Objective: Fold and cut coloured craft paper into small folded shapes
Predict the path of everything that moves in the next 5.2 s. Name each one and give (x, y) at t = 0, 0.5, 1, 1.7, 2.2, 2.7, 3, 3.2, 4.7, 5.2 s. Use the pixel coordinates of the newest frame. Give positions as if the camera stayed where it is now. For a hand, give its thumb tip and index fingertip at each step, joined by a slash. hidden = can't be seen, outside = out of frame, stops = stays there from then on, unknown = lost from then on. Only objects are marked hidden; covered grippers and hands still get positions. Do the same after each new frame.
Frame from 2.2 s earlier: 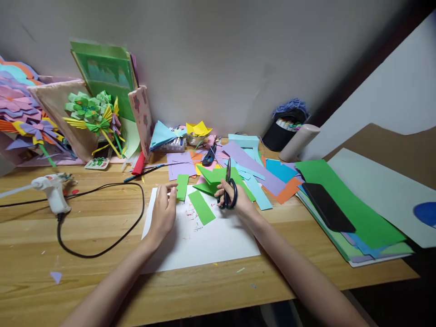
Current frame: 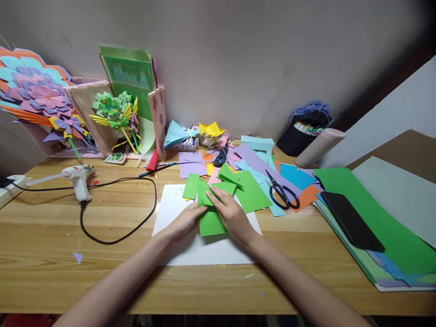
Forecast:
green paper sheet: (215, 209) (210, 210) (212, 209) (213, 218) (214, 224) (216, 226) (218, 226) (219, 227) (204, 208) (209, 227)
left hand: (210, 208)/(216, 202) (201, 209)/(205, 207) unknown
right hand: (219, 205)/(206, 191) (215, 213)/(199, 201) (215, 213)/(206, 196) (214, 207)/(214, 212) (219, 197)/(223, 203) (222, 191)/(221, 196) (224, 188)/(222, 194) (226, 187)/(222, 194) (218, 225)/(221, 221) (217, 216)/(216, 214)

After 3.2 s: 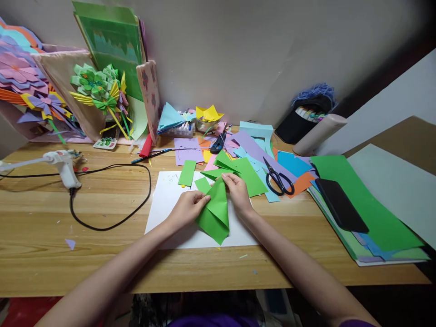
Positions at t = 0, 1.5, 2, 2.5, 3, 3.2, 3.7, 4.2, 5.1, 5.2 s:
black scissors: (276, 178) (276, 178) (276, 178) (276, 178) (276, 178) (276, 178) (276, 178) (276, 178) (250, 173) (237, 189)
green paper sheet: (215, 213) (200, 195) (205, 213) (208, 175) (206, 183) (202, 181) (206, 185) (208, 176) (197, 170) (191, 165)
left hand: (210, 197)/(200, 209) (194, 182)/(192, 191) (204, 192)/(199, 201) (215, 198)/(211, 192) (206, 190)/(202, 205) (203, 187)/(200, 203) (205, 190)/(201, 208) (208, 184)/(208, 189) (185, 174)/(181, 187) (179, 172)/(176, 185)
right hand: (223, 173)/(218, 180) (213, 211)/(217, 207) (213, 202)/(212, 200) (216, 185)/(214, 187) (209, 195)/(207, 199) (215, 190)/(218, 193) (218, 198)/(218, 202) (213, 192)/(209, 194) (257, 167)/(240, 177) (247, 181)/(222, 193)

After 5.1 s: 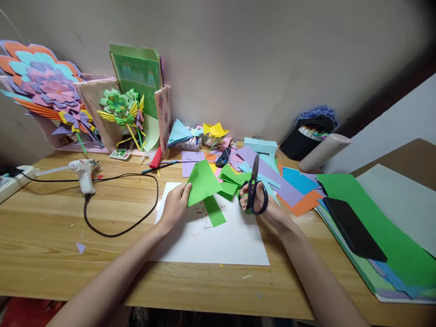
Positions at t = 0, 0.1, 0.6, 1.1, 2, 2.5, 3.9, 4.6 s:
black scissors: (253, 188) (241, 203) (221, 221) (221, 221) (219, 220) stops
green paper sheet: (203, 183) (198, 178) (199, 180) (199, 180) (198, 180) (200, 183) (205, 193) (205, 194)
left hand: (192, 186)/(187, 198) (186, 183)/(182, 195) (189, 186)/(186, 198) (190, 185)/(184, 198) (189, 184)/(185, 197) (192, 186)/(189, 198) (201, 191)/(194, 205) (204, 192)/(197, 207)
right hand: (260, 183)/(244, 191) (250, 196)/(226, 207) (226, 216)/(213, 229) (226, 215)/(212, 230) (217, 219)/(215, 230) (216, 214)/(212, 229) (219, 208)/(209, 225) (218, 208)/(211, 223)

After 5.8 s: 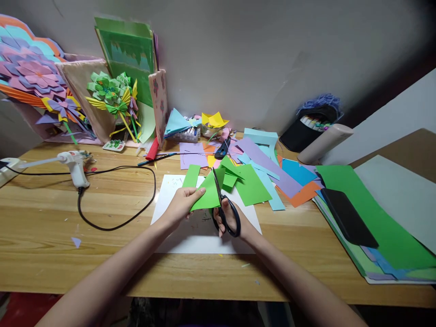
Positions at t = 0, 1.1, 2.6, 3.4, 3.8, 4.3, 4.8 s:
black scissors: (223, 206) (261, 184) stops
green paper sheet: (206, 193) (223, 218) (224, 218) (247, 217) (250, 210) (241, 214) (240, 216)
black smartphone: (348, 217) (363, 216) (354, 215) (351, 212) (348, 215) stops
left hand: (207, 189)/(201, 204) (228, 213)/(220, 223) (232, 214)/(223, 223) (258, 213)/(244, 219) (261, 206)/(245, 212) (250, 204)/(240, 212) (243, 205)/(236, 210)
right hand: (223, 199)/(214, 214) (311, 192)/(324, 188) (361, 217)/(366, 222) (361, 210)/(375, 221) (316, 196)/(305, 199) (252, 200)/(249, 198) (251, 206)/(249, 204)

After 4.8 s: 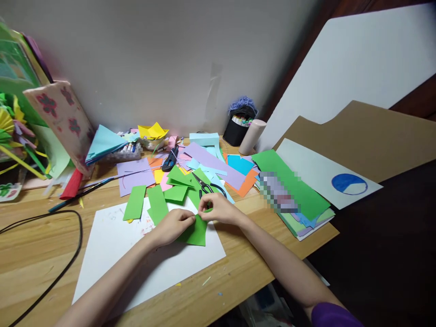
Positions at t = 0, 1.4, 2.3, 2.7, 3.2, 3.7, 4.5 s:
black scissors: (209, 189) (202, 195) (225, 182) (222, 187) stops
green paper sheet: (195, 231) (178, 185) stops
green paper sheet: (196, 191) (196, 191) (203, 186) (212, 197) (215, 201) (178, 221) (174, 226)
left hand: (194, 219)/(187, 228) (168, 203)/(171, 195) (200, 201)/(205, 200) (205, 226)/(216, 214) (172, 204)/(184, 202) (169, 209)/(176, 207) (166, 208)/(175, 207)
right hand: (202, 216)/(201, 215) (200, 187)/(196, 184) (229, 185)/(232, 182) (218, 192)/(220, 191) (216, 185)/(211, 179) (191, 208)/(181, 199) (185, 223)/(168, 219)

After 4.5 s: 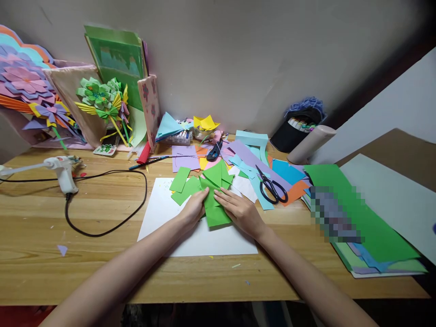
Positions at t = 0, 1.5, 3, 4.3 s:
green paper sheet: (216, 205) (214, 226) (216, 229) (210, 187)
left hand: (211, 189)/(218, 190) (220, 205)/(219, 209) (223, 210)/(222, 211) (202, 159)/(196, 166)
right hand: (226, 206)/(212, 198) (228, 197)/(231, 203) (233, 188)/(232, 203) (221, 190)/(222, 194)

